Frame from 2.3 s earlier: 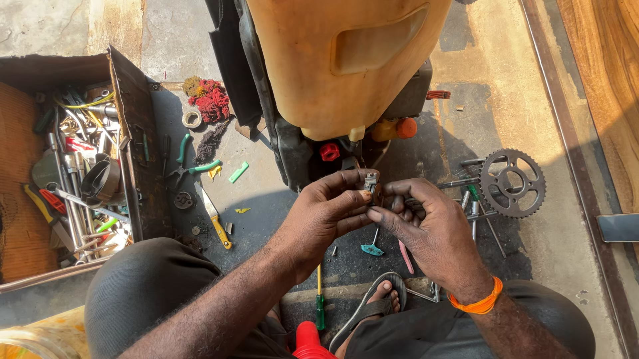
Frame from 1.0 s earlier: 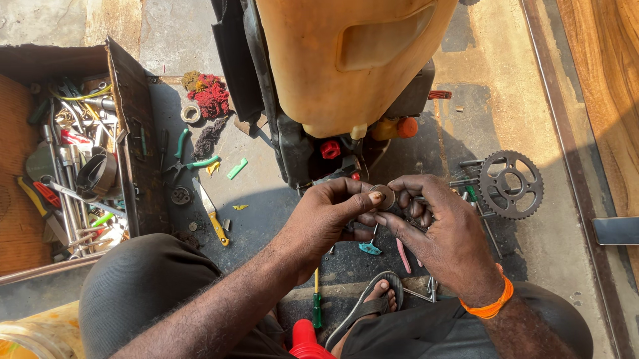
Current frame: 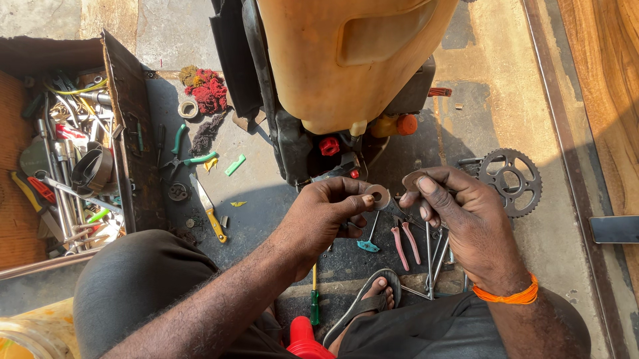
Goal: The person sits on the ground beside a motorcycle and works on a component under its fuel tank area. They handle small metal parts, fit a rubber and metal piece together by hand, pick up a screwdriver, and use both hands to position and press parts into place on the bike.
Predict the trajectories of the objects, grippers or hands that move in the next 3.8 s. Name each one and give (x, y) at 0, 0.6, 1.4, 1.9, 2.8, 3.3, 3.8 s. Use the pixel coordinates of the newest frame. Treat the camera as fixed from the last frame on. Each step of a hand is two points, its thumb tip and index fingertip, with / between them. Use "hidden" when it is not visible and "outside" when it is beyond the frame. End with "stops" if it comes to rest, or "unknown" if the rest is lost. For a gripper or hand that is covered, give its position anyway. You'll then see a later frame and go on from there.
small dark metal lever assembly: (427, 192) (400, 201) (399, 204) (369, 225) (347, 231) stops
left hand: (370, 195)/(373, 197) (369, 188)/(366, 204) (360, 187)/(361, 193) (357, 188)/(377, 205) (314, 137)/(293, 129) (337, 143)/(326, 141) (102, 68)/(190, 71)
right hand: (426, 183)/(409, 185) (400, 200)/(391, 198) (391, 201)/(386, 199) (370, 234)/(363, 210) (335, 234)/(343, 218) (362, 182)/(365, 181) (380, 196)/(379, 184)

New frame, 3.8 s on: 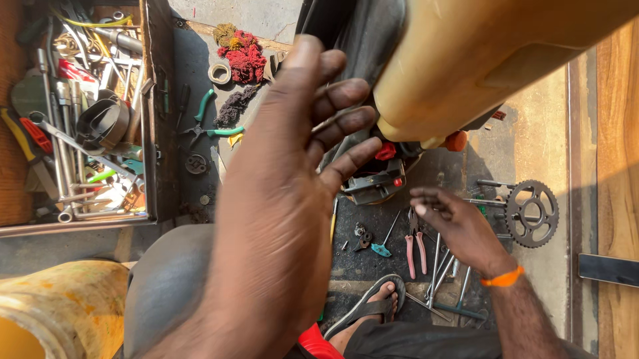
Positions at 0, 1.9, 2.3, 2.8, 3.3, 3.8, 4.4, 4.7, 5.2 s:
right hand: (420, 211)/(416, 197) (409, 240)/(412, 225) (395, 232)/(396, 218) (381, 200)/(368, 187) (377, 182)/(360, 174) (371, 181)/(353, 165) (417, 187)/(409, 175) (386, 216)/(388, 208) (378, 225)/(384, 220)

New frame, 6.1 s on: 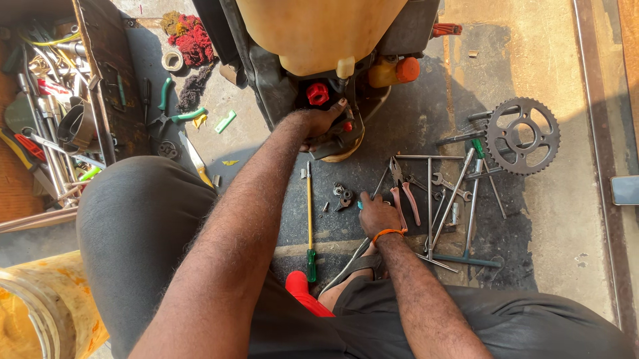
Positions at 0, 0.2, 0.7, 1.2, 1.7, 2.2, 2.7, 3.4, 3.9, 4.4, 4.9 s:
teal T-handle key: (363, 203) (361, 197) (386, 165) (365, 160) (365, 161) (347, 154) (348, 153) (366, 156) (376, 162) (402, 175) (371, 199)
left hand: (351, 97)/(327, 135) (352, 97)/(326, 132) (351, 106)/(328, 142) (353, 112)/(329, 141) (354, 112)/(328, 142) (352, 112)/(327, 141) (355, 114)/(329, 144) (342, 109)/(330, 140) (328, 130)/(330, 141) (320, 110)/(317, 111) (322, 118)/(325, 122)
right hand: (362, 209)/(366, 195) (356, 202)/(368, 188) (370, 165)/(376, 161) (353, 158)/(351, 149) (354, 159)/(352, 150) (343, 158)/(347, 149) (345, 158)/(350, 152) (357, 157)/(355, 152) (365, 160)/(362, 155) (388, 172)/(382, 169) (375, 198)/(371, 185)

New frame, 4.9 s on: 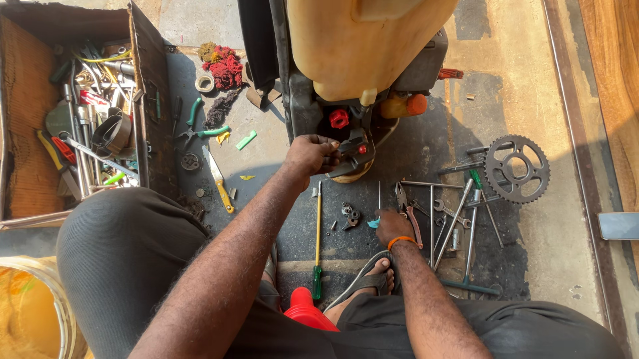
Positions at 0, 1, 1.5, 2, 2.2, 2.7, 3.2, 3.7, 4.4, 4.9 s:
small dark metal lever assembly: (350, 215) (350, 215) (350, 215) (350, 215) (350, 215) (349, 214) (347, 212) (368, 183) (403, 114) (405, 118)
left hand: (336, 142)/(338, 146) (360, 110)/(347, 110) (367, 108)/(343, 107) (379, 129)/(358, 112) (377, 130)/(357, 121) (389, 140)/(366, 129) (381, 150)/(359, 135) (385, 161)/(360, 145) (396, 103)/(408, 120) (386, 115)/(398, 128)
right hand: (378, 222)/(375, 209) (320, 216)/(320, 212) (346, 205)/(355, 204) (357, 219)/(366, 211) (353, 221)/(363, 212) (344, 219)/(358, 196) (347, 223)/(346, 198) (364, 210)/(367, 186) (438, 136)/(432, 135) (409, 157)/(412, 141)

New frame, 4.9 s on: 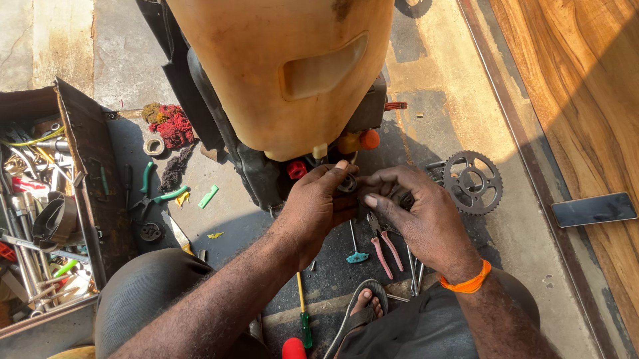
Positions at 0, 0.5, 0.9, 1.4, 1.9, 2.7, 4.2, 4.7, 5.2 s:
small dark metal lever assembly: (354, 187) (367, 201) (368, 203) (376, 191) (370, 187) (372, 188) hidden hidden hidden
left hand: (340, 163)/(355, 170) (360, 177)/(375, 184) (367, 183)/(371, 184) (377, 200)/(379, 182) (375, 202)/(377, 165) (375, 196)/(377, 160) unknown
right hand: (369, 202)/(370, 184) (379, 197)/(379, 187) (380, 200)/(380, 191) (386, 200)/(388, 183) (385, 195)/(387, 181) (394, 190)/(373, 185) unknown

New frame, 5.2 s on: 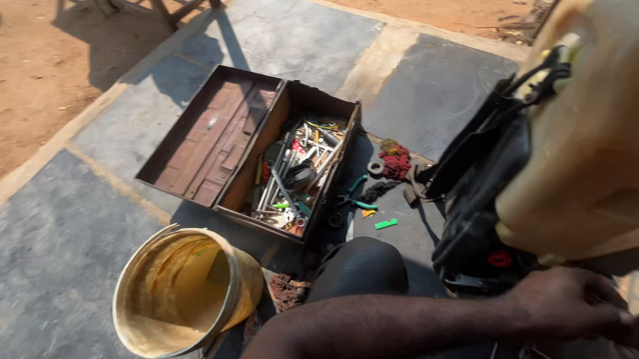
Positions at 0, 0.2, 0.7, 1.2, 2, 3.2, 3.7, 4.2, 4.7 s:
small dark metal lever assembly: hidden (608, 352) outside (606, 356) (567, 332) (579, 346) (574, 350) (589, 349) (596, 356)
black rubber ring: hidden hidden hidden hidden outside outside (589, 357) (597, 350) (606, 353)
left hand: (624, 314)/(611, 303) (604, 345)/(606, 340) outside/(621, 354) (614, 346)/(605, 348) (573, 349)/(559, 319) (583, 356)/(569, 331) outside/(581, 340) outside/(591, 336) (607, 346)/(595, 350)

